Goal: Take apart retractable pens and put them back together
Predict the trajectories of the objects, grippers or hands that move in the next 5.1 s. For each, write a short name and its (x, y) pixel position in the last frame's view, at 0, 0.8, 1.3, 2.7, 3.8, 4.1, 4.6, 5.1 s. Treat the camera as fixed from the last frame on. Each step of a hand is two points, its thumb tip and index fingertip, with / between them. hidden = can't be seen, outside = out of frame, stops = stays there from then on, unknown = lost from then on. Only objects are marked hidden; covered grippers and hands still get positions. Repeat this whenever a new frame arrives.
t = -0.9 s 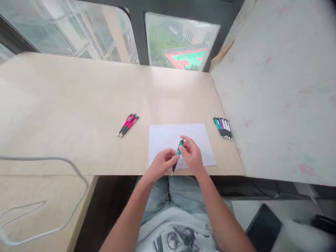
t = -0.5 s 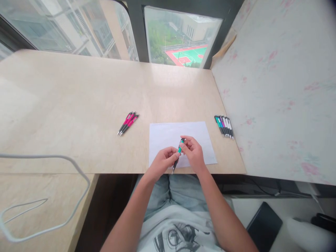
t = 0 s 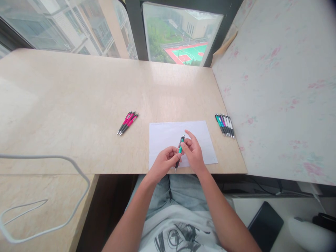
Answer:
green pen barrel: (181, 146) (159, 142) (164, 151) (162, 145) (166, 145) stops
black pen grip with metal tip: (177, 162) (174, 147) (182, 149) (179, 143) (182, 146) stops
left hand: (183, 154)/(181, 156) (168, 145)/(167, 143) (175, 152)/(173, 154) (165, 141)/(165, 145) (169, 141)/(168, 145) (168, 141)/(168, 145) (177, 148)/(175, 147) (173, 146)/(173, 146)
right hand: (182, 143)/(184, 132) (180, 150)/(176, 152) (188, 144)/(189, 157) (185, 145)/(184, 141) (185, 148)/(185, 141) (182, 147)/(182, 149) (186, 146)/(184, 148) (183, 147)/(183, 148)

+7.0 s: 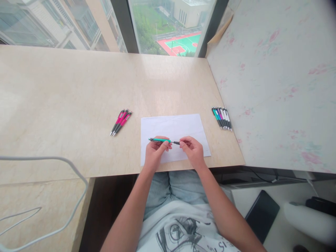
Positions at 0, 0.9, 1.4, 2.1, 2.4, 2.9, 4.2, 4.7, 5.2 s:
green pen barrel: (160, 140) (160, 140) (155, 138) (150, 137) (148, 137) (148, 137) (153, 138) stops
black pen grip with metal tip: (178, 143) (180, 142) (186, 139) (188, 136) (189, 127) (188, 117) (182, 120) stops
thin ink refill: hidden (173, 141) (173, 138) (170, 135) (169, 135) (168, 135) (172, 139) (178, 140) (177, 140)
left hand: (168, 142)/(168, 141) (168, 142)/(168, 140) (162, 139)/(162, 137) (156, 137)/(156, 135) (155, 137)/(155, 134) (156, 137)/(156, 135) (161, 139)/(161, 136) stops
right hand: (181, 143)/(180, 142) (182, 143)/(183, 141) (186, 141)/(187, 139) (191, 140)/(192, 137) (191, 129)/(191, 128) (191, 118)/(189, 117) (179, 139)/(177, 141) (188, 144)/(185, 145) (188, 142)/(184, 144)

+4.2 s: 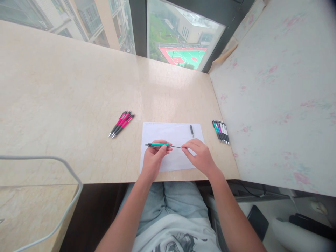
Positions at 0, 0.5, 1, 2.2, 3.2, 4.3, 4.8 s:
left hand: (167, 146)/(166, 143) (167, 146)/(167, 144) (168, 147)/(168, 145) (172, 151)/(171, 148) (165, 146)/(165, 144) stops
right hand: (184, 148)/(181, 150) (193, 154)/(190, 155) (193, 152)/(189, 153) (186, 152)/(184, 155) (188, 131)/(188, 130) stops

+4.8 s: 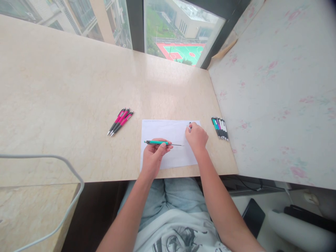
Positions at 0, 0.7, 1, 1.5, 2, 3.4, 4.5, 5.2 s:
green pen barrel: (158, 143) (156, 144) (157, 146) (158, 146) (160, 145) (157, 141) (172, 127) (177, 126)
thin ink refill: (177, 145) (188, 144) (189, 133) (184, 129) (186, 126) stops
left hand: (166, 144)/(166, 142) (166, 145)/(166, 143) (166, 146)/(166, 145) (167, 147)/(167, 145) (169, 146)/(168, 144) (164, 145)/(162, 142) (172, 136)/(170, 122) (173, 154)/(173, 158)
right hand: (189, 129)/(189, 128) (198, 151)/(194, 153) (195, 140)/(193, 142) (187, 138)/(189, 144) (181, 144)/(174, 148) (183, 131)/(179, 130) (194, 136)/(190, 135) (192, 152)/(187, 157)

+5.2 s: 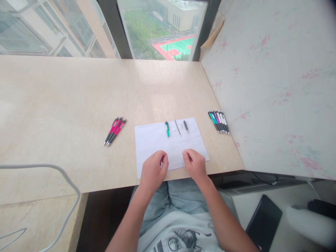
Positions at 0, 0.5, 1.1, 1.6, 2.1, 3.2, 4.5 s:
green pen barrel: (167, 129) (167, 129) (167, 129) (167, 129) (167, 129) (161, 131) (159, 143)
left hand: (166, 157)/(167, 161) (163, 159)/(164, 162) (169, 156)/(168, 162) (169, 155)/(167, 162) (170, 152)/(169, 157) (162, 131)/(163, 126) (160, 142)/(159, 144)
right hand: (186, 152)/(183, 158) (183, 154)/(181, 159) (177, 149)/(179, 157) (177, 149)/(178, 157) (178, 149)/(179, 156) (173, 129)/(172, 131) (169, 144)/(167, 146)

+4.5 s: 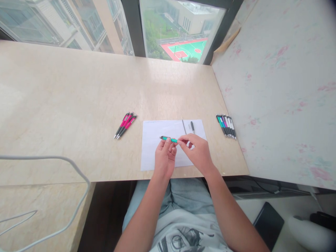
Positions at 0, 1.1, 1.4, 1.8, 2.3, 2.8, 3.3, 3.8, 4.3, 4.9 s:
green pen barrel: (170, 139) (163, 139) (163, 140) (162, 140) (163, 140) (162, 140) (165, 141) stops
thin ink refill: (184, 127) (183, 126) (180, 128) (176, 137) (178, 146) (181, 147) (181, 146) (177, 144) stops
left hand: (170, 139)/(170, 140) (164, 139)/(164, 139) (162, 139)/(163, 139) (162, 140)/(162, 139) (163, 140)/(163, 139) (163, 141)/(163, 139) (167, 143)/(166, 140) stops
right hand: (180, 142)/(178, 144) (187, 133)/(186, 132) (188, 134)/(186, 132) (184, 144)/(183, 143) (187, 149)/(185, 150) (194, 153)/(192, 153) (192, 149)/(189, 152) (184, 146)/(183, 149) (178, 149)/(175, 148) (178, 146)/(176, 147)

